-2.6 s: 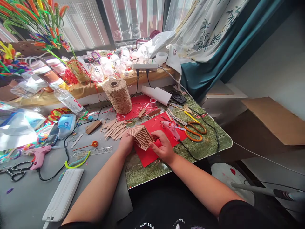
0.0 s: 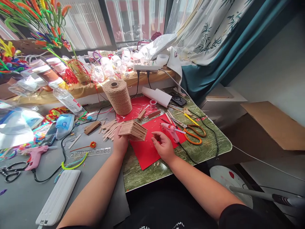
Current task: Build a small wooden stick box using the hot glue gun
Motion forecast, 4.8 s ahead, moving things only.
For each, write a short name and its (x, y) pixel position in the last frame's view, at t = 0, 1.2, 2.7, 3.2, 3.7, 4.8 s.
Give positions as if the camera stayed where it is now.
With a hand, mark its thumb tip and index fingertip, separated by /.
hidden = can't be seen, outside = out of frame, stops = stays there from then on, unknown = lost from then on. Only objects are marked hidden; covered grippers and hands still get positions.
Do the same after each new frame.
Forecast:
small wooden stick box: (133, 130) hidden (134, 134) (123, 125) (138, 125) (137, 144)
right hand: (152, 139)/(152, 134) (148, 149)/(150, 153) (152, 139)/(153, 147) (149, 142)/(152, 147) (149, 144)/(150, 129) (154, 136)/(149, 140)

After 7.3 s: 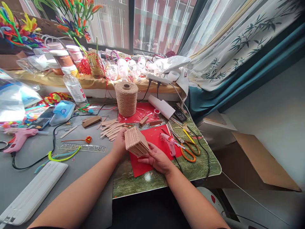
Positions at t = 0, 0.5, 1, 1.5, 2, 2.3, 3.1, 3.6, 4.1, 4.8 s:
small wooden stick box: (137, 142) (135, 141) (128, 130) (141, 135) (141, 136) (145, 142) (141, 141) (139, 139) (140, 136) (140, 131)
left hand: (137, 136)/(131, 135) (137, 136)/(138, 131) (133, 130)/(136, 130) (140, 138)/(141, 130) (134, 131)/(141, 130) (139, 138)/(141, 132) (138, 136)/(138, 128) (134, 132)/(132, 127) (139, 144)/(138, 125) (140, 142)/(136, 123)
right hand: (149, 151)/(145, 142) (153, 149)/(144, 145) (150, 153)/(149, 146) (151, 151)/(153, 135) (161, 144)/(154, 145) (153, 148)/(152, 137) (156, 151)/(152, 147) (154, 153)/(152, 143) (167, 158)/(166, 154) (170, 144)/(170, 141)

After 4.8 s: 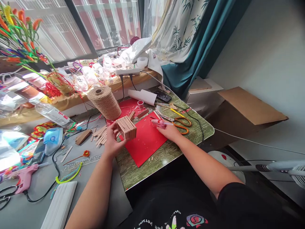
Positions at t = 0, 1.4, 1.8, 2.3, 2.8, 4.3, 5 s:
small wooden stick box: (126, 128) (130, 130) (131, 131) (133, 131) (123, 132) (131, 134) (124, 133)
pink hot glue gun: (160, 124) (147, 131) (153, 128) (162, 127) stops
left hand: (130, 138)/(119, 122) (133, 140)/(125, 132) (133, 140)/(121, 128) (134, 142)/(123, 125) (116, 136)/(122, 127) (131, 146)/(122, 125) (109, 131)/(121, 126)
right hand: (157, 128)/(157, 125) (141, 136)/(142, 134) (144, 132)/(145, 133) (155, 129)/(155, 131) stops

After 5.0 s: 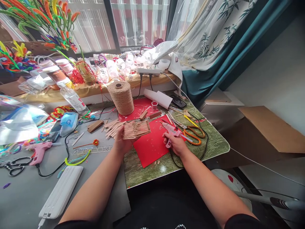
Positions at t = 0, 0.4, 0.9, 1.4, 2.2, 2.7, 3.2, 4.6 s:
small wooden stick box: (136, 130) (134, 127) (131, 126) (132, 127) (143, 133) (147, 136) (142, 136) (142, 136)
left hand: (124, 125)/(134, 122) (127, 125)/(127, 122) (127, 124)/(122, 123) (127, 124)/(121, 123) (143, 138)/(135, 122) (143, 141)/(140, 124) (119, 124)/(120, 124) (114, 127)/(115, 127)
right hand: (165, 133)/(164, 135) (165, 133)/(164, 135) (165, 133)/(164, 135) (165, 133)/(164, 135) (169, 131)/(168, 132) (169, 134)/(166, 127) (171, 140)/(173, 131) (157, 148)/(157, 144)

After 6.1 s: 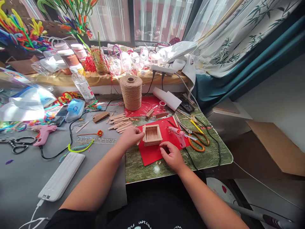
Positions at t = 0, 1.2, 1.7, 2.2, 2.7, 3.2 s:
single wooden craft stick: (141, 138) (144, 131) (137, 127) (154, 147) (158, 133) (156, 133)
left hand: (144, 134)/(139, 139) (147, 135)/(141, 139) (140, 128)/(135, 133) (154, 152)/(152, 151) (141, 145)/(140, 120) (141, 142)/(142, 123)
right hand: (161, 149)/(160, 147) (160, 150)/(161, 135) (160, 151)/(160, 136) (158, 149)/(156, 148) (159, 128)/(159, 125) (156, 128)/(156, 126)

